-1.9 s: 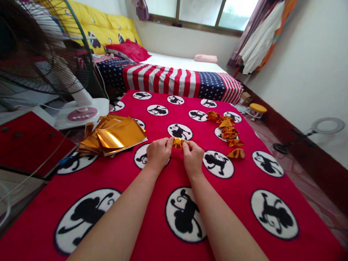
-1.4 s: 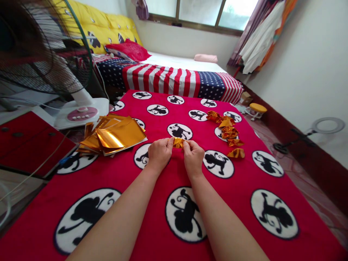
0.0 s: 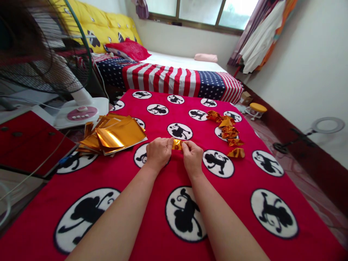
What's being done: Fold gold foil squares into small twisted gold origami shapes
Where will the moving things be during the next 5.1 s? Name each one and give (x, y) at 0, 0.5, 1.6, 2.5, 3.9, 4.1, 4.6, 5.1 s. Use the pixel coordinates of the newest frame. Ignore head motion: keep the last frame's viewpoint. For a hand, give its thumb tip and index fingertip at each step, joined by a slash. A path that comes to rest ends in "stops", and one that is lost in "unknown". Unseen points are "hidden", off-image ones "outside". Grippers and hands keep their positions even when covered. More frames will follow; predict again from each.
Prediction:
small twisted gold foil origami: (177, 145) (182, 137) (204, 123) (213, 117) (216, 119) stops
left hand: (172, 138)/(169, 146) (173, 138)/(168, 145) (175, 142)/(172, 148) (174, 142)/(170, 149) (174, 142)/(171, 149) (174, 142)/(170, 148) (153, 131)/(139, 118) (141, 136)/(129, 131)
right hand: (184, 143)/(180, 147) (187, 141)/(182, 137) (210, 126)/(208, 125) (198, 126)/(206, 120) (204, 126)/(211, 125) (201, 128)/(209, 126) (178, 144)/(182, 136) (179, 144)/(181, 136)

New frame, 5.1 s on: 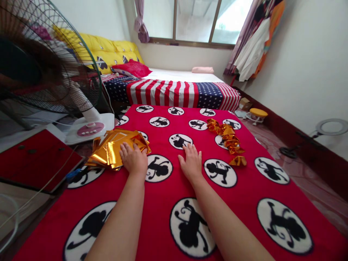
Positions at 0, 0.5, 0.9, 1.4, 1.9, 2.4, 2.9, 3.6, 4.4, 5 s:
gold foil square with white back: (128, 144) (171, 141) (173, 143) (179, 142) (173, 148) (176, 150) (179, 148) (180, 151) (180, 153) (180, 154)
left hand: (144, 149)/(133, 144) (168, 158)/(180, 153) (168, 158)/(179, 151) (167, 145)/(161, 134) (168, 150)/(168, 145) (172, 156)/(175, 149) (177, 154)/(179, 151) (178, 153)/(176, 148) (175, 150)/(170, 144) (173, 148)/(172, 148)
right hand: (180, 154)/(182, 146) (187, 155)/(188, 143) (182, 151)/(180, 148) (178, 155)/(174, 151) (187, 159)/(181, 143) (184, 153)/(180, 150) (187, 148)/(186, 150) (186, 151)/(186, 149) (188, 148)/(187, 147) (189, 148)/(188, 150)

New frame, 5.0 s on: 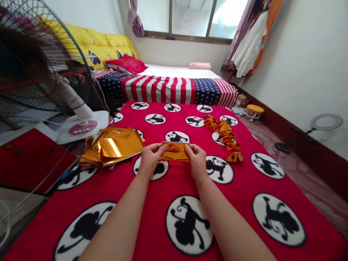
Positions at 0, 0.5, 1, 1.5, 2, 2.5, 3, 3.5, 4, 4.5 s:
gold foil square with white back: (175, 152) (175, 152) (175, 152) (175, 152) (174, 154) (172, 158) (171, 157) (171, 157) (172, 157) (173, 159)
left hand: (168, 146)/(168, 145) (168, 145)/(168, 146) (167, 145)/(167, 146) (167, 145)/(167, 145) (166, 147)/(165, 149) (165, 151)/(163, 154) (166, 153)/(165, 152) (169, 162)/(166, 153) (170, 164)/(166, 153) (162, 165)/(166, 153)
right hand: (185, 145)/(184, 147) (185, 145)/(184, 148) (185, 145)/(183, 148) (186, 145)/(183, 148) (182, 147)/(182, 154) (180, 151)/(181, 154) (180, 153)/(178, 153) (174, 160)/(177, 154) (169, 164)/(176, 154) (186, 167)/(177, 155)

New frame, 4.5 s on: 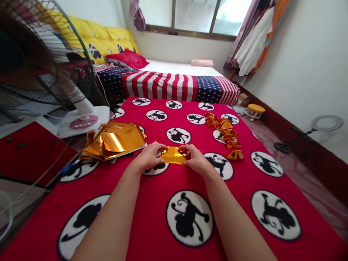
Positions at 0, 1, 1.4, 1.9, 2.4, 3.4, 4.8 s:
gold foil square with white back: (173, 155) (176, 153) (173, 154) (169, 149) (174, 153) (172, 152) (177, 148)
left hand: (163, 161)/(167, 150) (166, 155)/(166, 150) (168, 156)/(167, 150) (190, 160)/(188, 145) (170, 154)/(170, 142) (159, 149)/(165, 141) (167, 141)/(170, 139)
right hand: (186, 163)/(178, 151) (155, 167)/(168, 149) (173, 161)/(179, 148) (175, 162)/(177, 147) (173, 159)/(180, 146) (187, 155)/(179, 147) (181, 154)/(177, 153)

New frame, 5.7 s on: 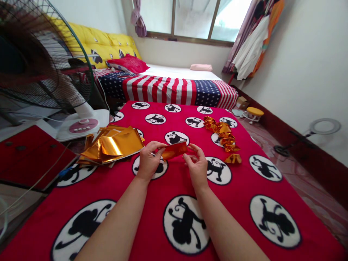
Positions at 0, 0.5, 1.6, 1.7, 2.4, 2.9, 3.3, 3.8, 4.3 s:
left hand: (164, 148)/(167, 147) (165, 147)/(167, 147) (168, 150)/(170, 148) (168, 150)/(170, 149) (168, 159)/(174, 154) (164, 164)/(172, 160) (168, 158)/(171, 156) (167, 157)/(168, 156) (164, 158)/(163, 158)
right hand: (185, 153)/(189, 145) (187, 153)/(188, 151) (186, 154)/(187, 153) (186, 154)/(187, 153) (187, 160)/(181, 157) (187, 164)/(179, 160) (184, 156)/(180, 159) (184, 157)/(183, 161) (182, 160)/(185, 163)

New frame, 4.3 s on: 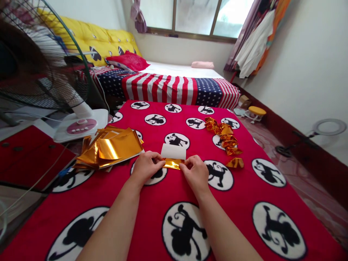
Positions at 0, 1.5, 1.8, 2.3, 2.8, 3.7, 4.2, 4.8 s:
left hand: (164, 162)/(162, 162) (164, 171)/(166, 170) (165, 168)/(164, 171) (164, 167)/(159, 172) (163, 164)/(159, 171) (163, 164)/(159, 170) (162, 165)/(159, 163) (165, 165)/(164, 165)
right hand: (182, 163)/(185, 167) (182, 172)/(180, 174) (182, 169)/(182, 172) (185, 166)/(185, 171) (186, 166)/(186, 171) (185, 166)/(186, 171) (185, 167)/(186, 170) (186, 167)/(183, 167)

